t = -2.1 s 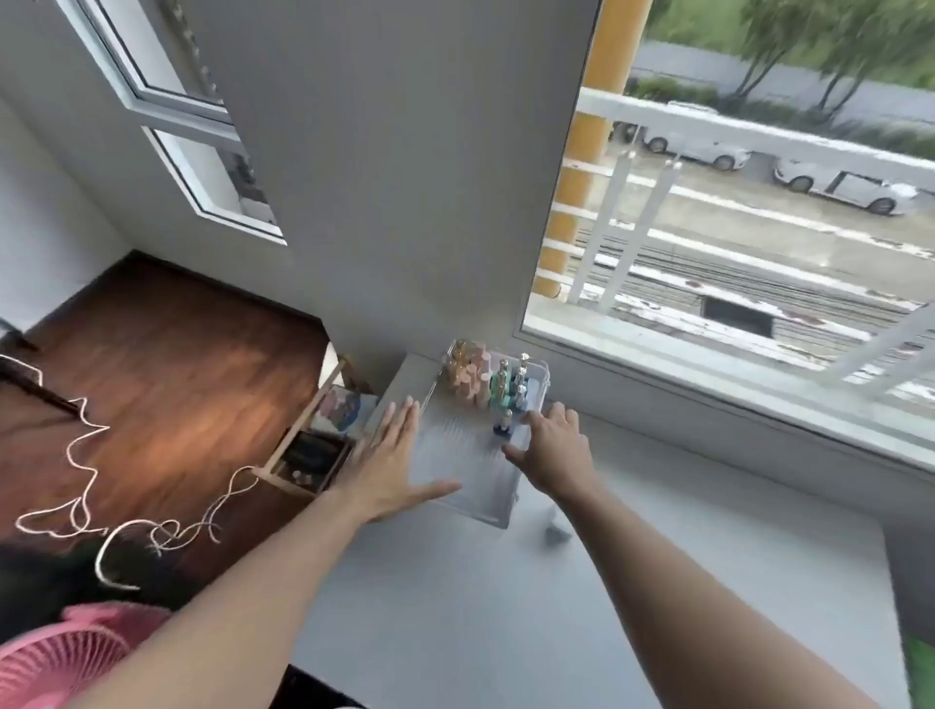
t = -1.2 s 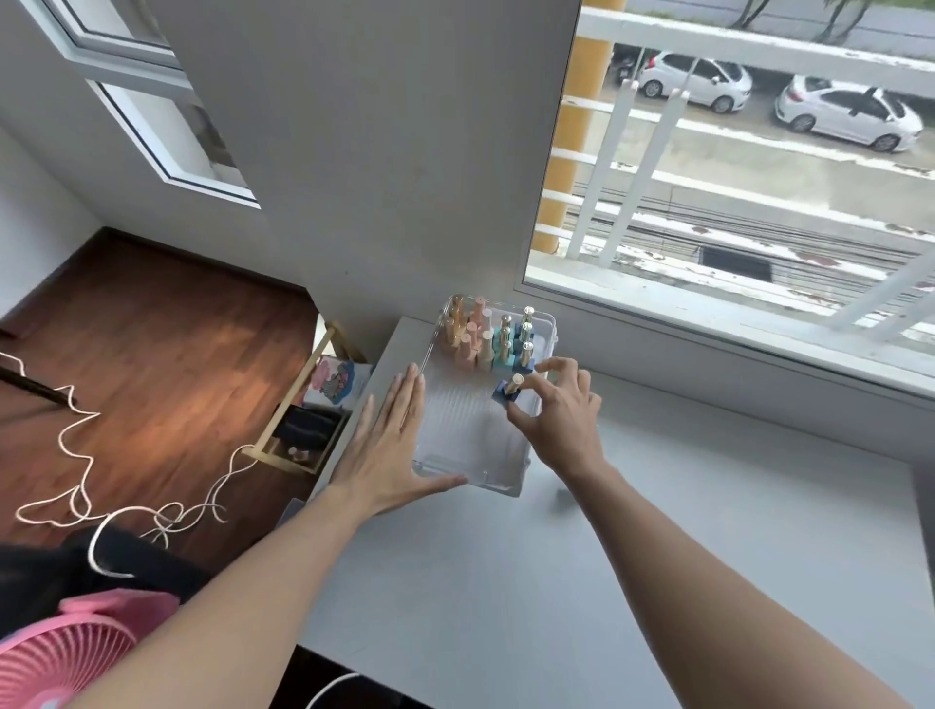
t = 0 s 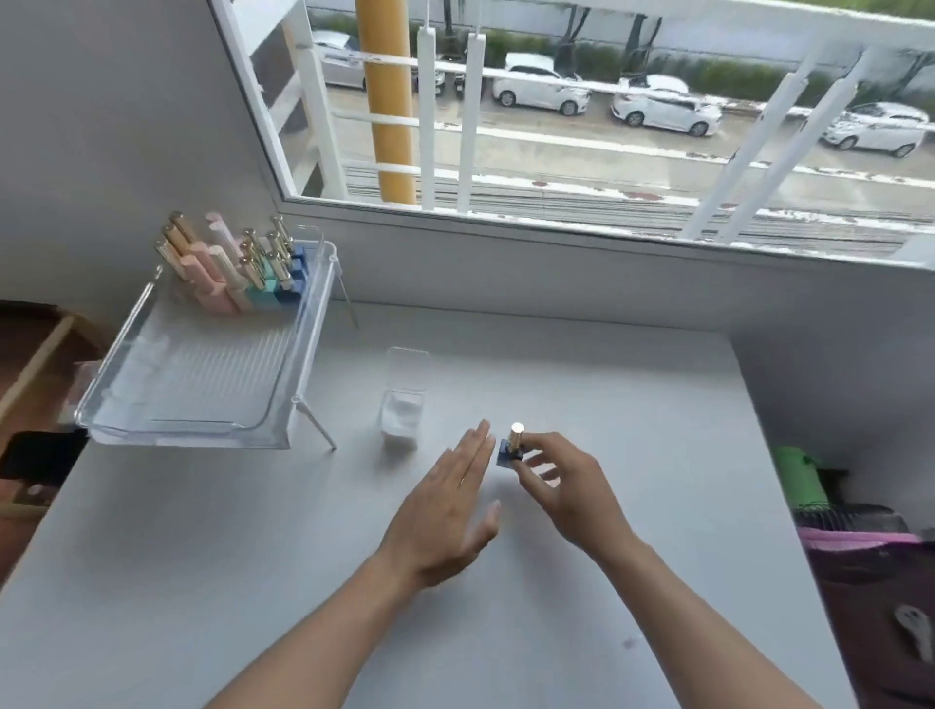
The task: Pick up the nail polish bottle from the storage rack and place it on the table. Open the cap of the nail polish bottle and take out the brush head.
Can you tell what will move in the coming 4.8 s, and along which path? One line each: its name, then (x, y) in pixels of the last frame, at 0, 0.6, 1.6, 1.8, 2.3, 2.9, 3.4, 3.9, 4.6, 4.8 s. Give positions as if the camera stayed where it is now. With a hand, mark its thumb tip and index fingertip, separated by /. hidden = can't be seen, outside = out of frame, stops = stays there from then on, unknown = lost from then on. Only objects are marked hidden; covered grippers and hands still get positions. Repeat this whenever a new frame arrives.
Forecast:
blue nail polish bottle: (508, 455) (499, 473) (484, 485) (476, 481) (488, 494) (495, 504) (492, 497) stops
gold nail polish cap with brush: (516, 436) (504, 455) (511, 470) (507, 477) (511, 484) (515, 490) (523, 486) (521, 484) stops
left hand: (495, 501)/(487, 435) (483, 479)/(481, 428) (488, 491)/(487, 480) (479, 490)/(481, 480) (493, 502)/(491, 486) stops
right hand: (516, 465)/(509, 448) (509, 482)/(501, 461) (522, 495)/(529, 464) (524, 496)/(534, 474) (527, 493)/(534, 488) (538, 491)/(522, 484) (512, 505)/(527, 495) (516, 499)/(526, 481) (519, 501)/(529, 490) (523, 497)/(525, 493)

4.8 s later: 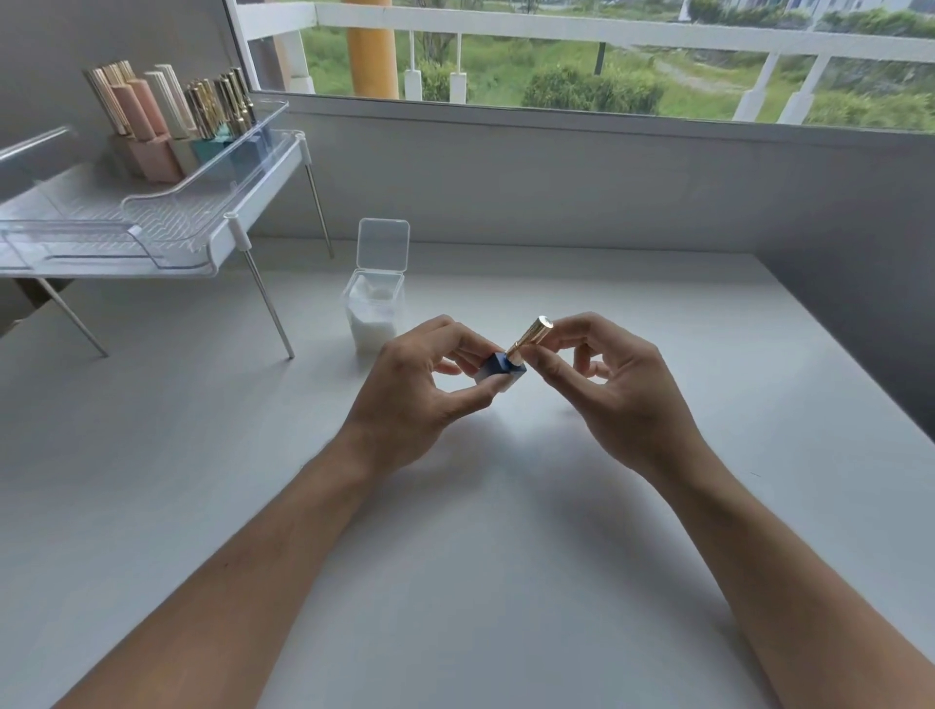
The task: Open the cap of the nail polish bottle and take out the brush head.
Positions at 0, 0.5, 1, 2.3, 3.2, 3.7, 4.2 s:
gold nail polish cap with brush: (532, 335) (533, 337) (534, 334) (539, 328) (556, 315) (565, 308) (570, 308)
right hand: (537, 357)/(540, 356) (542, 349)/(550, 355) (536, 350)/(533, 343) (546, 337)/(554, 306) (561, 320)/(580, 301) (570, 312)/(591, 297) (577, 309)/(600, 292)

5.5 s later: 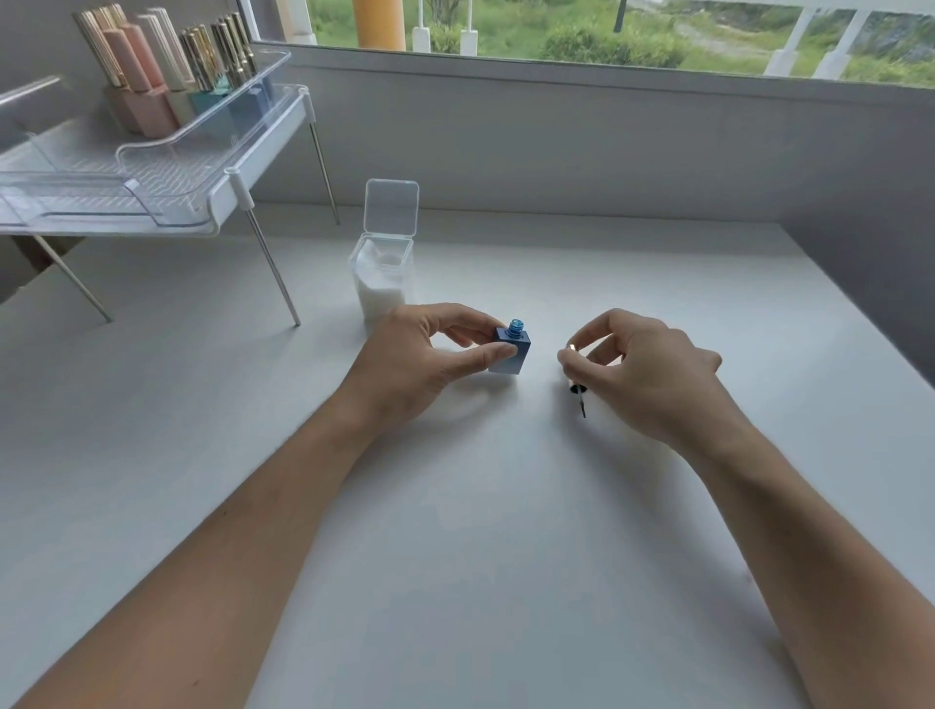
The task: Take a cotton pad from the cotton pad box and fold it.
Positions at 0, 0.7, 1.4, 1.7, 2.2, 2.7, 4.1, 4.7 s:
gold nail polish cap with brush: (574, 373) (553, 368) (555, 379) (553, 378) hidden hidden (564, 381) (564, 381)
clear flip-lid cotton pad box: (383, 276) (383, 276) (383, 276) (383, 276) (383, 276) (383, 276) (402, 269) (399, 271)
left hand: (498, 348)/(496, 332) (494, 345)/(493, 330) (501, 354)/(503, 333) (500, 353)/(504, 333) (496, 355)/(498, 339) (430, 285)/(419, 284) (422, 302)/(382, 262) (439, 303)/(390, 269)
right hand: (574, 343)/(583, 352) (549, 370)/(570, 332) (559, 385)/(565, 346) (561, 377)/(567, 347) (526, 364)/(533, 334) (522, 357)/(530, 343) (522, 281)/(525, 269) (425, 241)/(424, 255)

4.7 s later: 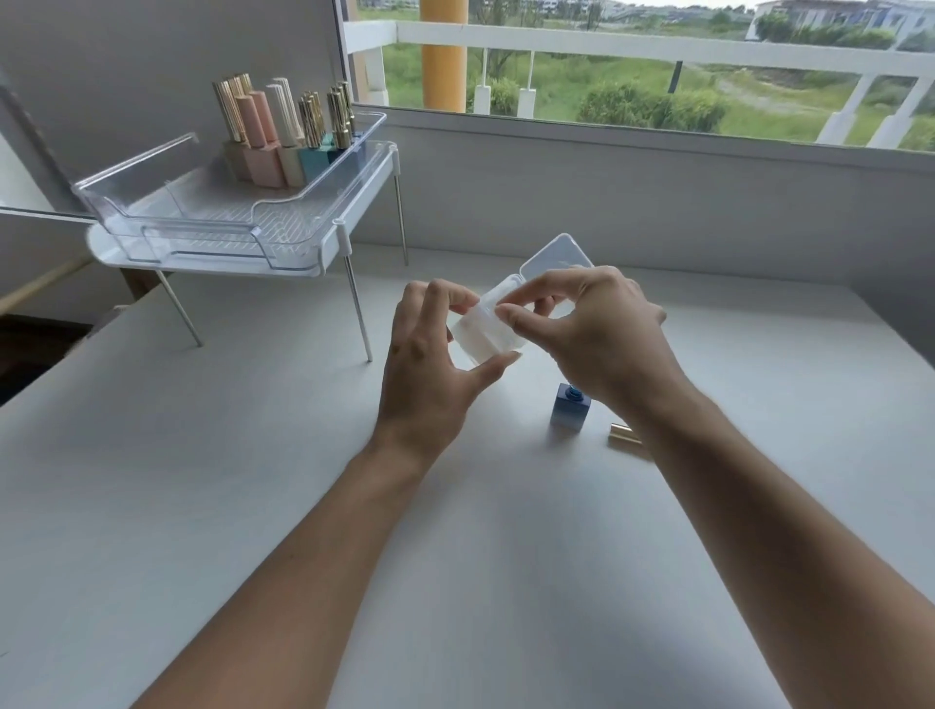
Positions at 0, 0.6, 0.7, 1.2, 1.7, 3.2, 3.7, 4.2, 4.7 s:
clear flip-lid cotton pad box: (491, 323) (481, 324) (480, 323) (479, 321) (471, 308) (474, 329) (501, 332) stops
white cotton pad: hidden hidden hidden hidden (496, 298) (605, 326) (619, 334) (596, 344) (600, 354)
left hand: (513, 351)/(469, 316) (511, 348)/(470, 312) (511, 347)/(468, 311) (512, 343)/(470, 309) (494, 335)/(449, 305) (492, 342)/(431, 302) (535, 319)/(527, 304) (559, 348)/(559, 349) (562, 351)/(564, 341)
right hand: (509, 293)/(506, 305) (502, 288)/(498, 302) (497, 291)/(490, 304) (489, 292)/(487, 292) (516, 287)/(523, 298) (632, 324)/(629, 323) (654, 339)/(649, 333) (639, 354)/(630, 348) (639, 351)/(633, 342)

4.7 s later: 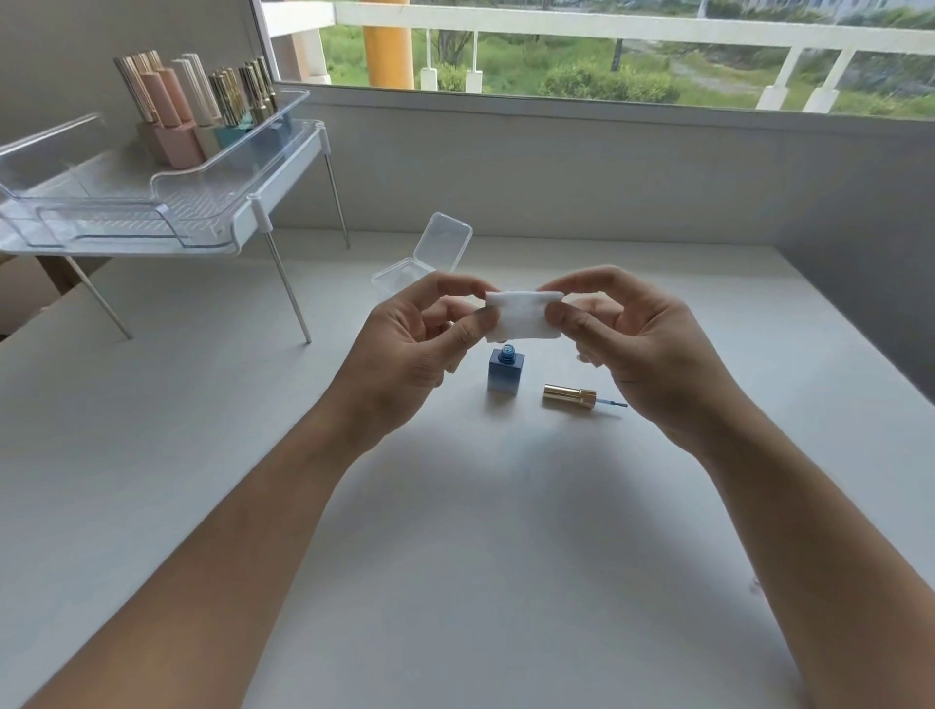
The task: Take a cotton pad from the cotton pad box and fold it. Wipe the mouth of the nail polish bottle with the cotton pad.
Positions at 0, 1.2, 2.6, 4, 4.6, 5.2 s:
blue nail polish bottle: (505, 368) (505, 368) (507, 351) (509, 348) (498, 343) (498, 348)
white cotton pad: (523, 314) (514, 330) (535, 338) (515, 326) (531, 324) (521, 337)
left hand: (487, 314)/(488, 304) (491, 331)/(482, 307) (499, 358)/(489, 345) (503, 356)/(489, 345) (496, 350)/(480, 339) (501, 356)/(480, 351)
right hand: (559, 308)/(552, 300) (540, 325)/(542, 304) (541, 349)/(523, 333) (537, 322)/(520, 325) (552, 317)/(538, 325) (539, 331)/(527, 340)

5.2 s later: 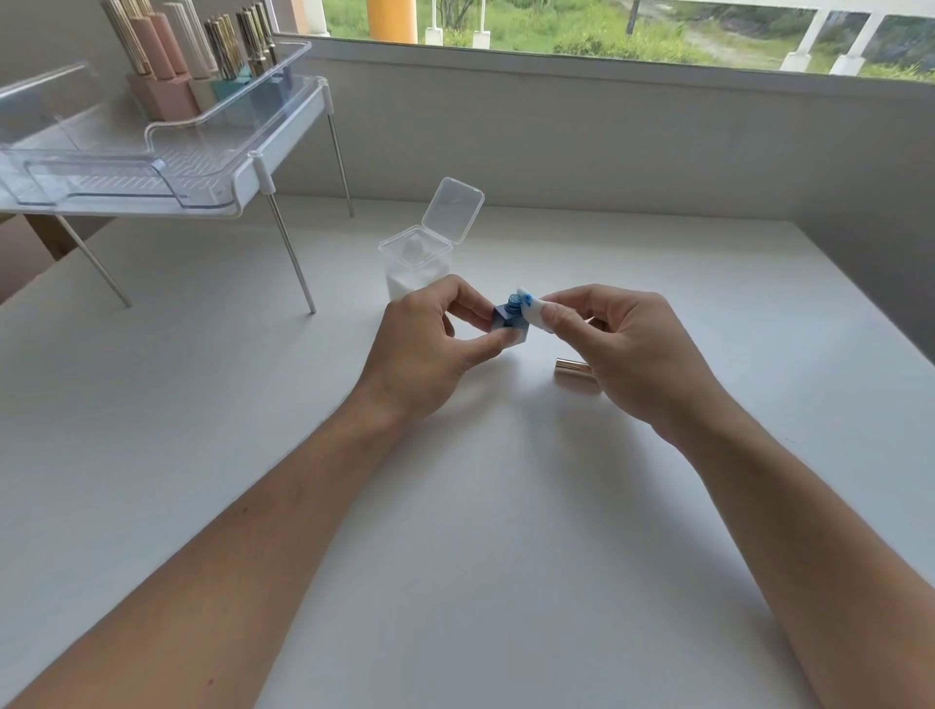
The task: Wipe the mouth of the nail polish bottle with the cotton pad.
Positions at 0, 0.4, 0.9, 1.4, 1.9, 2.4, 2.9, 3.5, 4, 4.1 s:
blue nail polish bottle: (510, 320) (506, 333) (507, 338) (517, 338) (507, 338) (513, 342) stops
white cotton pad: (535, 308) (544, 306) (535, 313) (526, 321) (529, 331) (536, 312) (527, 320) (537, 324) (534, 313) (528, 316)
left hand: (514, 329)/(492, 323) (518, 353)/(486, 336) (508, 355)/(508, 322) (526, 356)/(508, 333) (529, 355)/(487, 337) (511, 348)/(502, 326) (522, 355)/(501, 338) stops
right hand: (554, 303)/(541, 312) (570, 303)/(556, 309) (559, 313)/(549, 321) (542, 320)/(537, 329) (539, 325)/(537, 337) (556, 306)/(548, 316) (548, 316)/(529, 321) (553, 314)/(539, 322) (557, 309)/(552, 313) (551, 318)/(543, 320)

